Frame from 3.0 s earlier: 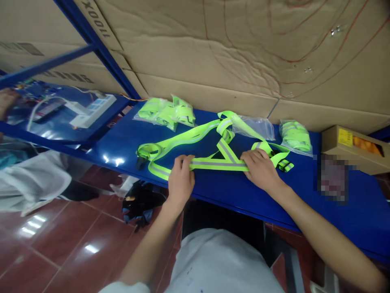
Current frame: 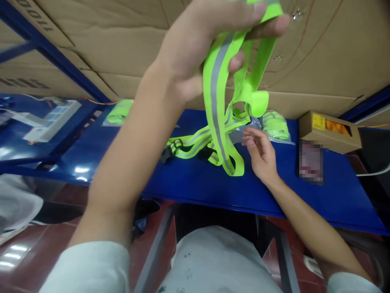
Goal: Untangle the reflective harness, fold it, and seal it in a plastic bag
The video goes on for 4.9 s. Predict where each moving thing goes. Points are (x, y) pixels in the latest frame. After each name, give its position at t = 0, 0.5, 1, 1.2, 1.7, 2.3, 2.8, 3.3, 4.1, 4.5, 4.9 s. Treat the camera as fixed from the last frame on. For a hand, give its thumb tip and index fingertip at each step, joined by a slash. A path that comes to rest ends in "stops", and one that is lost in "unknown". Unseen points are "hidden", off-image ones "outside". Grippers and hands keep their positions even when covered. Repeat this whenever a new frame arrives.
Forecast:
neon green reflective harness: (227, 110) (216, 111) (196, 119) (201, 124) (214, 119) (216, 122) (227, 113) (226, 113) (224, 114) (204, 130) (197, 138)
left hand: (193, 4)/(264, 19) (172, 15)/(238, 37) (107, 72)/(117, 89) (127, 102)/(134, 111) (172, 102)/(161, 117) (196, 122)/(197, 113) (223, 108)/(222, 108) (180, 93)/(187, 86) (218, 144)/(221, 138) (166, 118)/(161, 116) (164, 135)/(162, 137)
right hand: (249, 140)/(245, 129) (229, 131)/(233, 105) (239, 117)/(244, 113) (242, 98)/(251, 98) (252, 85)/(256, 84) (242, 76)/(246, 71) (266, 57)/(269, 41) (263, 69)/(250, 50) (255, 74)/(250, 41) (236, 98)/(231, 79) (205, 97)/(207, 97)

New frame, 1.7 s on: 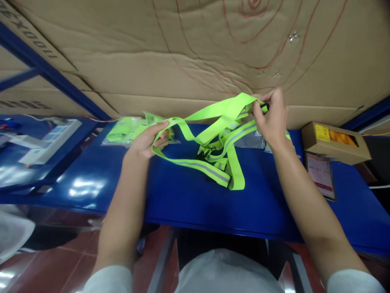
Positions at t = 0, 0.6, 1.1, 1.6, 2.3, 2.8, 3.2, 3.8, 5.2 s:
neon green reflective harness: (216, 137) (220, 140) (231, 133) (229, 133) (228, 136) (207, 149) (199, 155) (198, 158) (189, 153)
left hand: (173, 122)/(162, 136) (198, 139)/(198, 130) (227, 129)/(225, 127) (181, 113)/(189, 106) (223, 167)/(226, 159) (168, 142)/(162, 138) (165, 154)/(163, 156) (178, 162)/(172, 144) (202, 152)/(204, 143)
right hand: (254, 103)/(258, 101) (245, 97)/(249, 93) (269, 80)/(271, 65) (268, 92)/(254, 75) (261, 97)/(255, 69) (238, 115)/(232, 98) (206, 114)/(207, 113) (210, 168)/(206, 155) (230, 169)/(227, 165)

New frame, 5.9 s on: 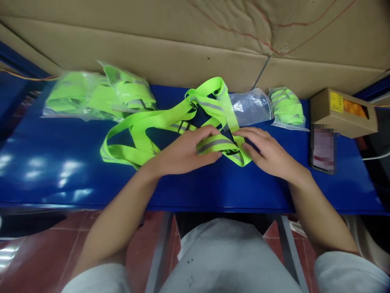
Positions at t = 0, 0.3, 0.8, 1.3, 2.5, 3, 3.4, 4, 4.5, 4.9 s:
neon green reflective harness: (192, 124) (195, 124) (192, 123) (184, 127) (187, 128) (191, 125) (195, 127) stops
left hand: (222, 155)/(222, 144) (226, 147)/(225, 142) (227, 146)/(224, 140) (231, 174)/(233, 139) (230, 159)/(232, 144) (232, 154)/(227, 135) (244, 150)/(238, 136) (227, 152)/(223, 141) (231, 151)/(226, 148) (228, 148)/(223, 146)
right hand: (242, 147)/(231, 136) (227, 159)/(225, 135) (239, 143)/(242, 129) (227, 162)/(220, 136) (230, 159)/(221, 134) (246, 141)/(234, 125) (236, 147)/(233, 133) (235, 145)/(230, 141) (229, 153)/(223, 148) (243, 135)/(238, 133)

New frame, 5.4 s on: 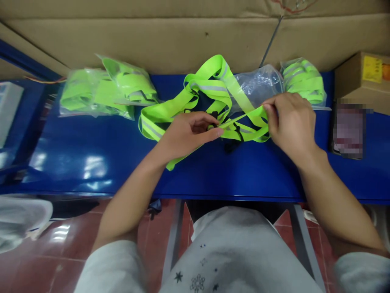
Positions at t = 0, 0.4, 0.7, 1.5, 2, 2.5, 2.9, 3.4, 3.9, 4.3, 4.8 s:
neon green reflective harness: (204, 110) (201, 111) (202, 109) (200, 112) (199, 112) (200, 108) (204, 114) (208, 121) (212, 127) (200, 117) (207, 118)
right hand: (264, 109)/(260, 111) (225, 144)/(216, 124) (231, 133)/(217, 127) (249, 122)/(240, 117) (223, 151)/(229, 149) (242, 131)/(235, 135) (236, 131)/(230, 116) (280, 102)/(266, 84) (273, 116)/(265, 110) (273, 116)/(277, 120) (316, 106)/(303, 85)

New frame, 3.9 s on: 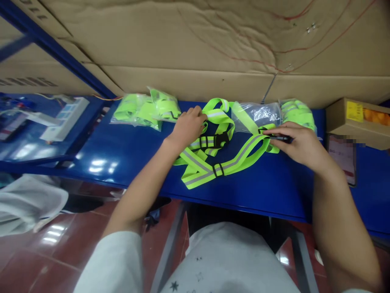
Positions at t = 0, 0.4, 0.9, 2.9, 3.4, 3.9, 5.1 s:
neon green reflective harness: (219, 142) (211, 134) (216, 135) (222, 134) (219, 146) (216, 141) (224, 151)
left hand: (201, 125)/(205, 121) (163, 88)/(165, 80) (168, 109)/(169, 100) (68, 76)/(86, 76) unknown
right hand: (269, 139)/(263, 134) (270, 139)/(274, 143) (296, 135)/(289, 119) outside/(361, 101) outside/(368, 113) (350, 101)/(367, 96) (252, 145)/(246, 133)

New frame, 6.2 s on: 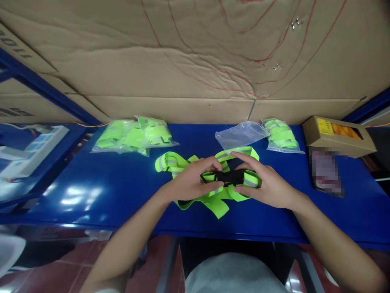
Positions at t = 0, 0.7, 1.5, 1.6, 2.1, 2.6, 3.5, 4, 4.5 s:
neon green reflective harness: (210, 179) (223, 207) (222, 162) (222, 158) (230, 158) (227, 150) (258, 132) (227, 127) (226, 128)
left hand: (225, 185)/(221, 175) (246, 257)/(253, 246) (248, 218)/(252, 204) (248, 208)/(247, 191) (215, 124)/(209, 128) (230, 119)/(230, 69) (246, 155)/(247, 147) (198, 120)/(202, 128) (208, 130)/(214, 130)
right hand: (233, 187)/(227, 153) (215, 175)/(210, 168) (229, 113)/(223, 120) (229, 102)/(221, 111) (274, 79)/(260, 66) (235, 124)/(229, 112) (301, 32)/(290, 58) (274, 72)/(284, 63) (252, 75)/(255, 57)

